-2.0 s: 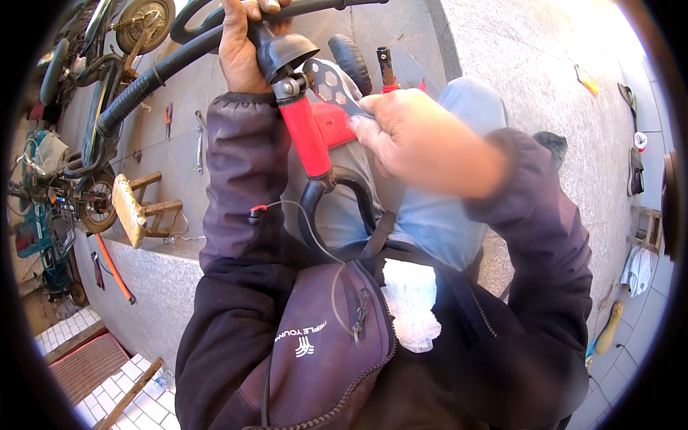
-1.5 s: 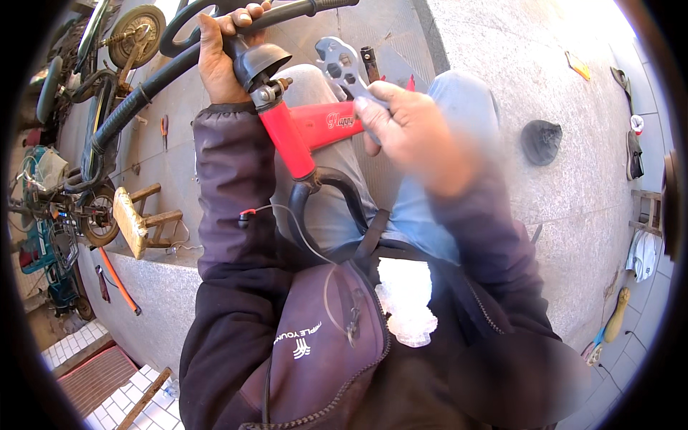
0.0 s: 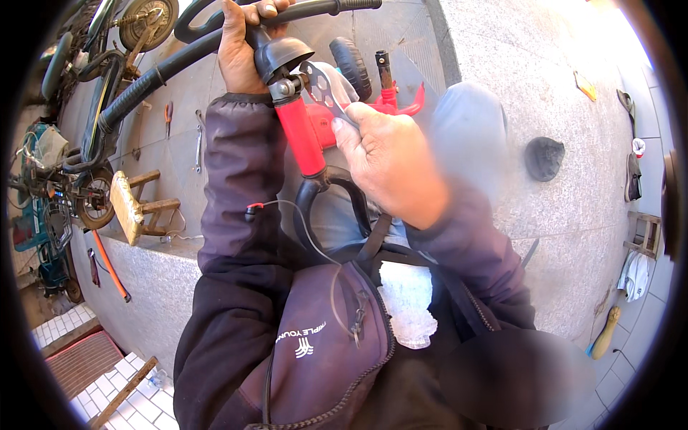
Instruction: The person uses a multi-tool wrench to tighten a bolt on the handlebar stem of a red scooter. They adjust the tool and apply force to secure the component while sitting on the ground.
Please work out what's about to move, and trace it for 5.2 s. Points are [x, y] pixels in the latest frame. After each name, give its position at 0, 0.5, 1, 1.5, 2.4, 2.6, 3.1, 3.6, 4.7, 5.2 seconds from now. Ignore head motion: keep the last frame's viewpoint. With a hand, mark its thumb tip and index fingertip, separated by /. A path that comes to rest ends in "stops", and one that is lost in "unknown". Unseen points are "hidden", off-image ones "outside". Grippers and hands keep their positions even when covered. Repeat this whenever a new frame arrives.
flat silver multi-hole wrench: [339, 109] [336, 110] [345, 104] [350, 96] [345, 109] [336, 113] [326, 117] [325, 115] [334, 109] [332, 106]
right hand: [339, 127]/[351, 135] [338, 131]/[349, 137] [340, 121]/[356, 133] [357, 111]/[384, 131] [345, 130]/[354, 132] [333, 137]/[345, 142] [322, 136]/[333, 139] [320, 134]/[331, 135] [330, 123]/[345, 128] [332, 125]/[347, 121]

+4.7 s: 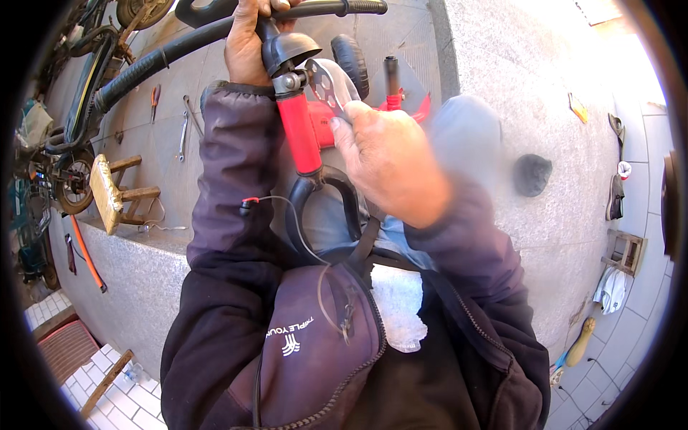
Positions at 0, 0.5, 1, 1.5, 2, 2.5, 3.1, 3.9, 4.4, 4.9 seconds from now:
red scooter frame with black handlebar: [301, 127] [303, 127] [301, 126] [304, 127] [302, 128] [304, 127] [328, 125] [309, 118] [312, 121] [308, 116]
flat silver multi-hole wrench: [342, 110] [342, 107] [344, 101] [351, 102] [344, 103] [352, 96] [394, 86] [417, 50] [386, 119] [382, 131]
left hand: outside/[260, 16] outside/[257, 18] [230, 0]/[260, 15] outside/[261, 12] [229, 2]/[259, 14] outside/[261, 13] outside/[301, 1] [262, 9]/[301, 16] [287, 51]/[311, 49] [279, 63]/[303, 60]
right hand: [337, 124]/[350, 131] [341, 127]/[355, 124] [353, 122]/[354, 106] [352, 121]/[353, 106] [349, 123]/[353, 109] [354, 110]/[362, 102] [403, 97]/[402, 104] [428, 62]/[413, 71] [387, 124]/[380, 129] [383, 137]/[377, 145]

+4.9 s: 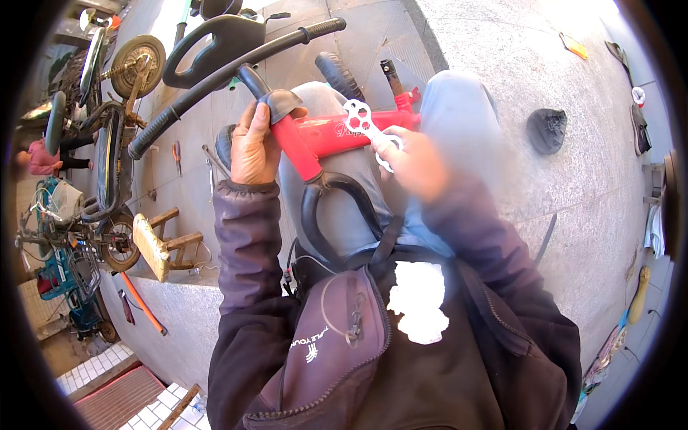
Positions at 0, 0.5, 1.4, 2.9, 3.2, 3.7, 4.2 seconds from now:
red scooter frame with black handlebar: [300, 142] [324, 140] [521, 122] [458, 145] [465, 133] [449, 123] [519, 137]
flat silver multi-hole wrench: [373, 134] [380, 165] [442, 153] [476, 133] [422, 110] [437, 97] hidden
left hand: [258, 105]/[281, 94] [225, 42]/[240, 29] [526, 6]/outside [395, 129]/[391, 107] [388, 124]/[375, 112] [431, 110]/[419, 100] [505, 70]/[506, 64]
right hand: [375, 140]/[373, 148] [379, 173]/[373, 175] [445, 146]/[425, 159] [459, 148]/[451, 141] [394, 133]/[407, 122] [414, 123]/[420, 121] [487, 77]/[494, 68]

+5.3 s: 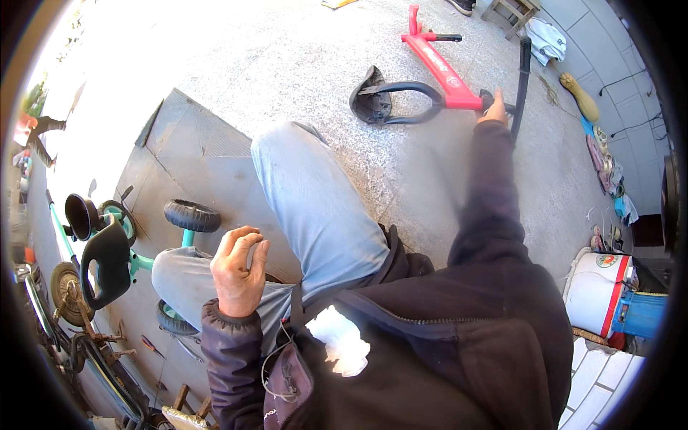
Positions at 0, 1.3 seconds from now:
red scooter frame with black handlebar: [456, 95] [439, 129]
left hand: [263, 245]/[258, 240] [112, 370]/[56, 324]
right hand: [501, 89]/[491, 98] [343, 152]/[341, 150]

